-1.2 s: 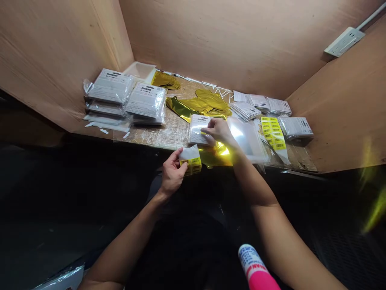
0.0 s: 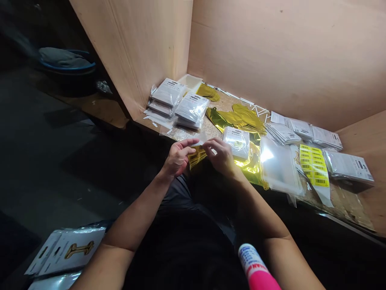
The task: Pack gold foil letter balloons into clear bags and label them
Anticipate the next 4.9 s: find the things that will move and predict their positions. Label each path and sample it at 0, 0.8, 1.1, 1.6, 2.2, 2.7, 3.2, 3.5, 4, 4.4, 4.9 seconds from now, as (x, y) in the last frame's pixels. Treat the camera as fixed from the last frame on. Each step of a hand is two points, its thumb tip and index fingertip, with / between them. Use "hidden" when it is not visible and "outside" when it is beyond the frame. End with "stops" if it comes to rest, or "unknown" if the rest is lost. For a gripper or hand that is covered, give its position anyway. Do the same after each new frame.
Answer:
strip of yellow barcode labels: (197, 153) (178, 144) (176, 145) (183, 143) (193, 150) (181, 145) (176, 142) (169, 140) (174, 139) (181, 142) (182, 144)
clear bag of packaged balloons: (192, 108) (192, 108) (197, 105) (218, 127) stops
left hand: (197, 150)/(199, 141) (179, 141)/(179, 136) (176, 142)/(175, 137) (186, 142)/(180, 127) (195, 141)/(195, 134) (175, 137)/(177, 131) (179, 142)/(173, 132) (172, 136)/(167, 129) (182, 144)/(174, 130) (187, 143)/(180, 130) (185, 144)/(182, 132)
right hand: (205, 146)/(202, 149) (190, 105)/(194, 104) (202, 103)/(211, 102) (223, 127)/(229, 122) (201, 141)/(197, 141) (195, 128)/(194, 130) (199, 108)/(199, 106) (171, 133)/(170, 132) (176, 136)/(175, 134) (184, 137)/(183, 138) (185, 136)/(184, 141)

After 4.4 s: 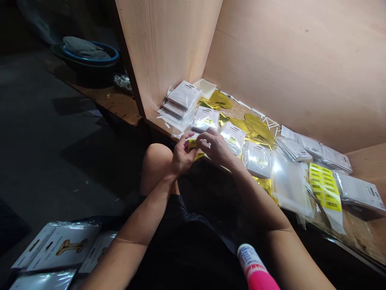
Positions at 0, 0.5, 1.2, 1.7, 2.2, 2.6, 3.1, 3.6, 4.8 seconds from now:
strip of yellow barcode labels: (195, 147) (196, 149) (175, 139) (174, 138) (179, 141) (192, 148) (196, 152) (185, 147) (183, 141)
clear bag of packaged balloons: (184, 94) (184, 94) (184, 94) (185, 94) (228, 105) (235, 120) stops
single yellow barcode sticker: hidden hidden (184, 93) (187, 95) (230, 107) (232, 112) (236, 117) stops
left hand: (202, 149)/(195, 134) (199, 150)/(197, 137) (166, 132)/(170, 128) (170, 136)/(169, 130) (183, 143)/(171, 127) (199, 149)/(195, 137) (187, 148)/(200, 137) (174, 141)/(186, 132) (172, 141)/(181, 130)
right hand: (199, 142)/(198, 144) (200, 141)/(198, 146) (184, 93)/(189, 95) (188, 90)/(201, 91) (228, 96)/(236, 94) (197, 143)/(194, 142) (202, 148)/(195, 146) (186, 137)/(182, 136) (176, 103)/(180, 99)

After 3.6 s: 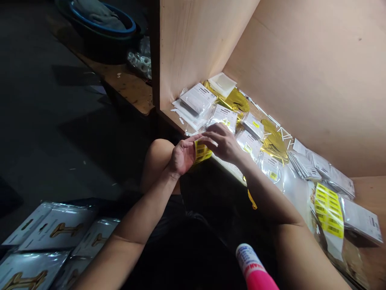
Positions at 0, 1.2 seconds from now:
right hand: (204, 140)/(200, 137) (194, 96)/(198, 93)

